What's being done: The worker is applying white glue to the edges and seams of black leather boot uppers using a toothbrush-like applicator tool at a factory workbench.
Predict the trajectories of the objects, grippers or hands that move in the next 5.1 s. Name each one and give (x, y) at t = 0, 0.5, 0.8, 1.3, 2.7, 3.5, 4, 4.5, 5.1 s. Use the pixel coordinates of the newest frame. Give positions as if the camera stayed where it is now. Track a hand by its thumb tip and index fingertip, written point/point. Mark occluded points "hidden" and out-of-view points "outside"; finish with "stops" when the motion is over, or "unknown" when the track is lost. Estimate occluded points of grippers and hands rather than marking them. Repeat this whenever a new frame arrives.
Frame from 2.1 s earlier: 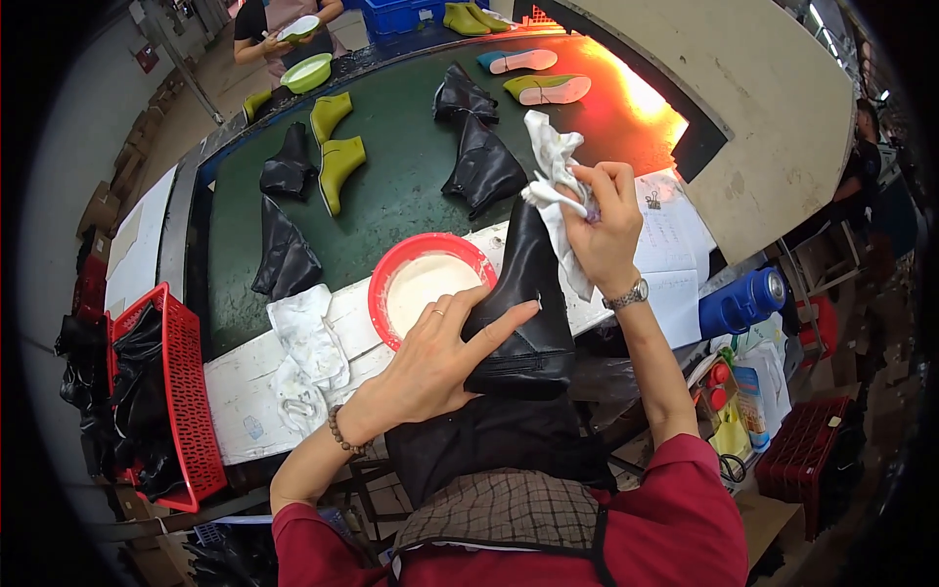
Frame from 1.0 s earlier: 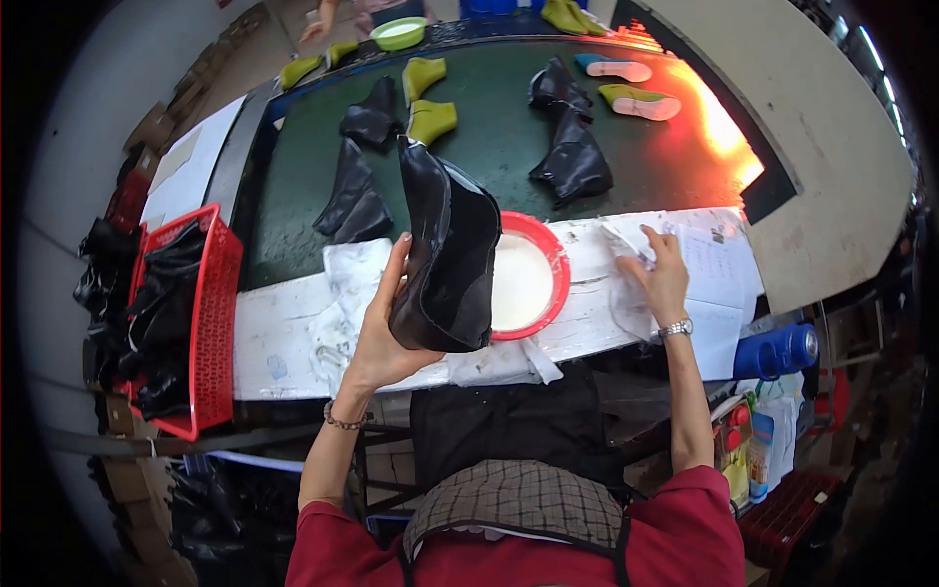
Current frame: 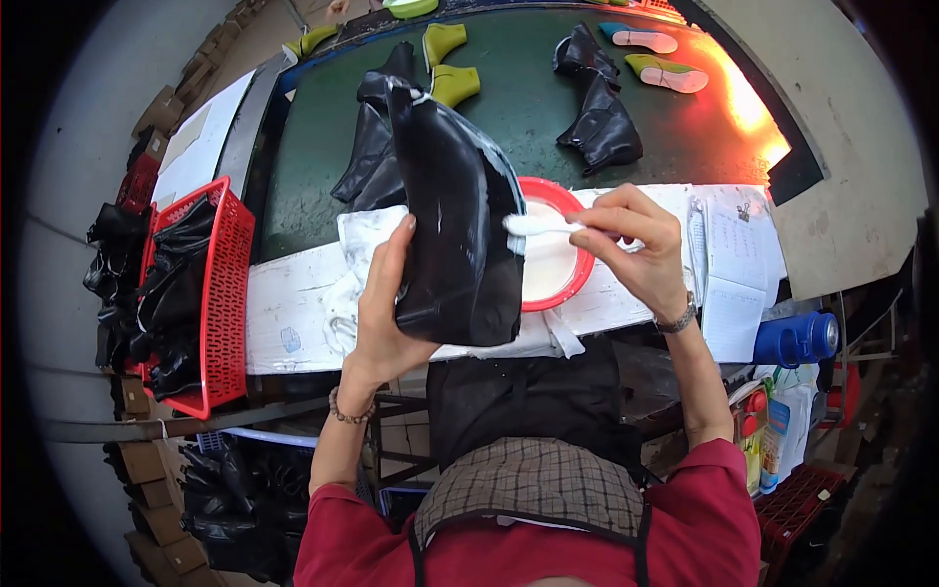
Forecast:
black leather boot upper: (458, 227) (423, 197) (382, 223) (404, 301) (441, 321) (324, 240) (290, 175) (308, 120) (311, 120)
white and purple glue toothbrush: (555, 227) (538, 289) (569, 240) (566, 223) (545, 244) (647, 189) (659, 211) (659, 226) (664, 207)
left hand: (458, 309)/(406, 219) (441, 268)/(363, 199) (407, 312)/(370, 242) (343, 369)/(373, 292) (343, 326)/(400, 278) (267, 294)/(321, 252) (286, 198)/(288, 189) (313, 151)/(303, 128) (211, 246)/(197, 209)
right hand: (576, 237)/(577, 219) (563, 298)/(560, 276) (586, 244)/(583, 236) (586, 231)/(584, 215) (569, 239)/(561, 229) (633, 208)/(642, 206) (638, 227)/(645, 238) (650, 228)/(653, 249) (651, 216)/(652, 236)

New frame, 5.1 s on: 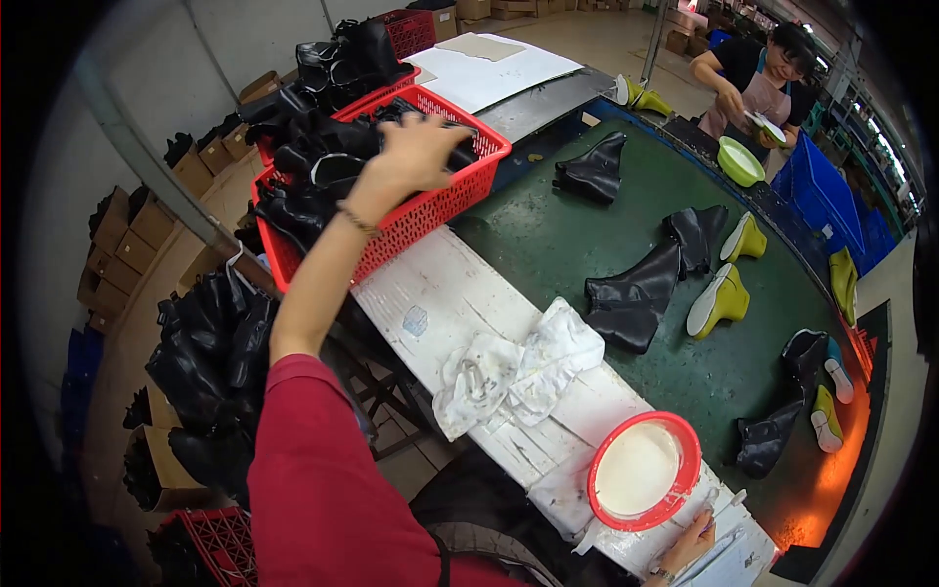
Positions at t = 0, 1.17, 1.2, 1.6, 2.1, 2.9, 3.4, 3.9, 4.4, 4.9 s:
black leather boot upper: hidden (512, 270) (518, 269) (502, 265) (560, 442) (576, 439) (540, 385) (540, 360) (619, 423) (632, 459)
white and purple glue toothbrush: (723, 509) (671, 486) (673, 489) (651, 505) (681, 501) (637, 498) (656, 499) (670, 501) (635, 494) (693, 482)
left hand: (437, 180)/(458, 137) (520, 288)/(542, 254) (523, 288)/(539, 238) (519, 267)/(518, 209) (575, 445)/(592, 415) (593, 421)/(598, 394) (501, 432)/(533, 353) (474, 374)/(518, 344) (524, 433)/(584, 414) (563, 468)/(594, 445)
right hand: (710, 508)/(695, 518) (681, 503)/(683, 501) (681, 505)/(682, 503) (655, 519)/(663, 518) (679, 521)/(689, 513) (647, 509)/(659, 500) (666, 507)/(672, 507) (667, 519)/(670, 516) (646, 514)/(656, 504) (691, 500)/(706, 492)

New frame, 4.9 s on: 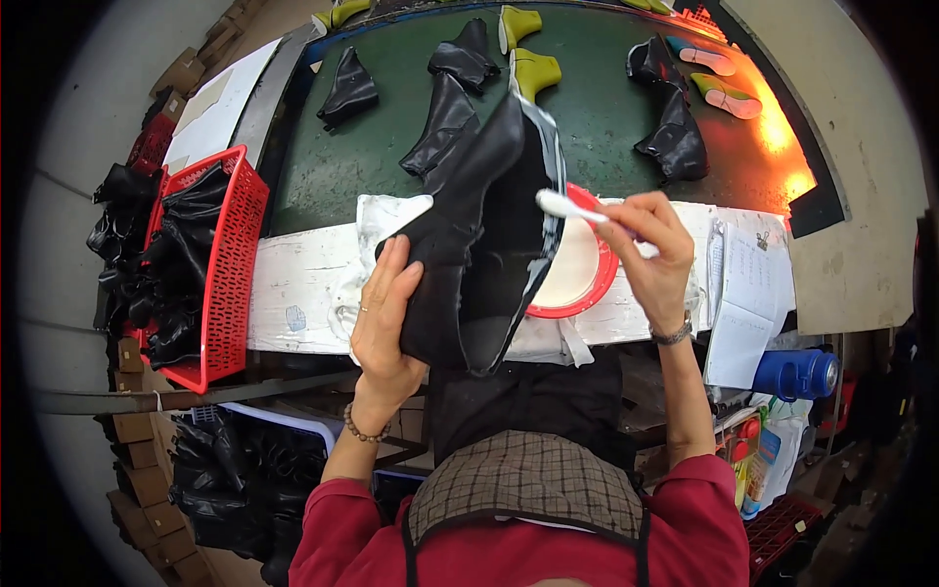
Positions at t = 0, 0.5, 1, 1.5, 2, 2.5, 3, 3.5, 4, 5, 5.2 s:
black leather boot upper: (481, 242) (468, 206) (416, 268) (448, 308) (455, 308) (501, 307) (538, 346) (286, 212) (302, 107) (334, 130) (386, 152)
white and purple glue toothbrush: (584, 214) (535, 318) (596, 256) (561, 274) (596, 282) (572, 267) (512, 257) (657, 223) (625, 270) (610, 268) (617, 268)
left hand: (440, 304)/(419, 261) (424, 268)/(420, 224) (340, 289)/(346, 267) (352, 294)/(352, 262) (375, 299)/(377, 268) (428, 325)/(446, 290) (456, 360)/(489, 327) (327, 283)/(328, 269) (347, 175)/(342, 171) (312, 198)/(287, 189) (300, 204)/(271, 196)
right hand: (602, 230)/(607, 211) (565, 320)/(564, 305) (614, 259)/(618, 249) (591, 275)/(592, 250) (614, 283)/(616, 261) (600, 269)/(597, 240) (548, 247)/(543, 226) (659, 218)/(652, 237) (646, 248)/(634, 263) (637, 243)/(618, 241) (637, 243)/(645, 227)

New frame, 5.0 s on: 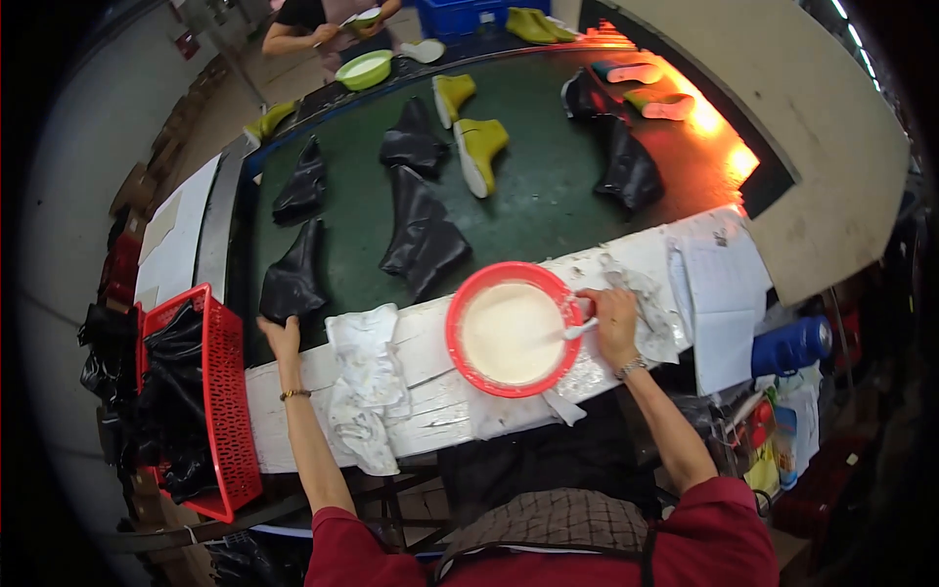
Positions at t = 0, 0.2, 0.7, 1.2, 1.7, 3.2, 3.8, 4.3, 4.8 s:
black leather boot upper: (293, 279) (363, 256) stops
left hand: (292, 316)/(266, 311) (282, 325)/(252, 321) (270, 324)/(273, 325) (272, 331)/(283, 329) (278, 326)/(291, 332) (281, 321)/(295, 314) stops
right hand: (604, 297)/(586, 298) (603, 298)/(607, 279) (617, 291)/(626, 295) (619, 292)/(624, 292) (613, 295)/(617, 297) (624, 289)/(621, 292) stops

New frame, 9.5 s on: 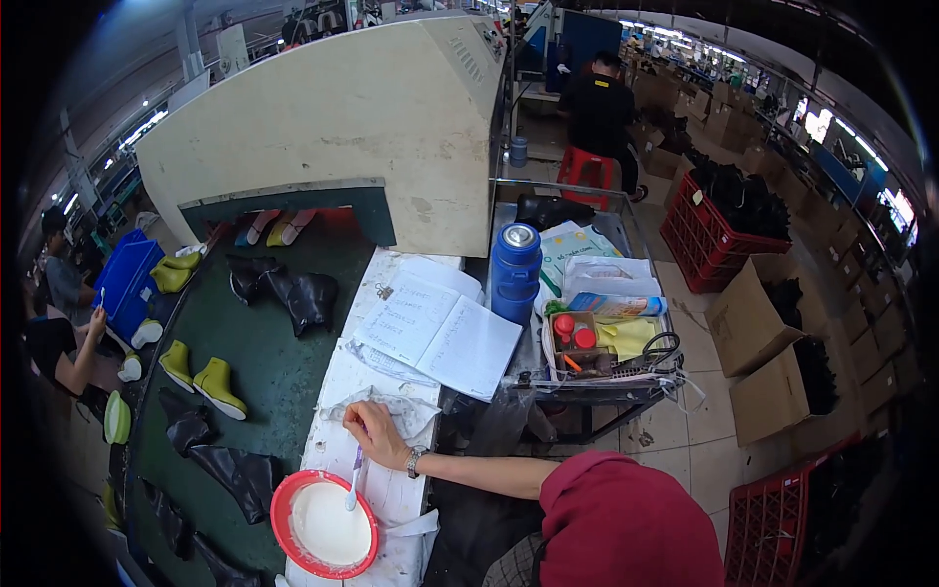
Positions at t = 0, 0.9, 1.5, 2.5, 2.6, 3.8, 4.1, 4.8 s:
right hand: (348, 423)/(350, 419) (356, 427)/(352, 425) (356, 431)/(355, 423) (366, 429)/(357, 421) (366, 429)/(356, 420) (370, 427)/(357, 418) stops

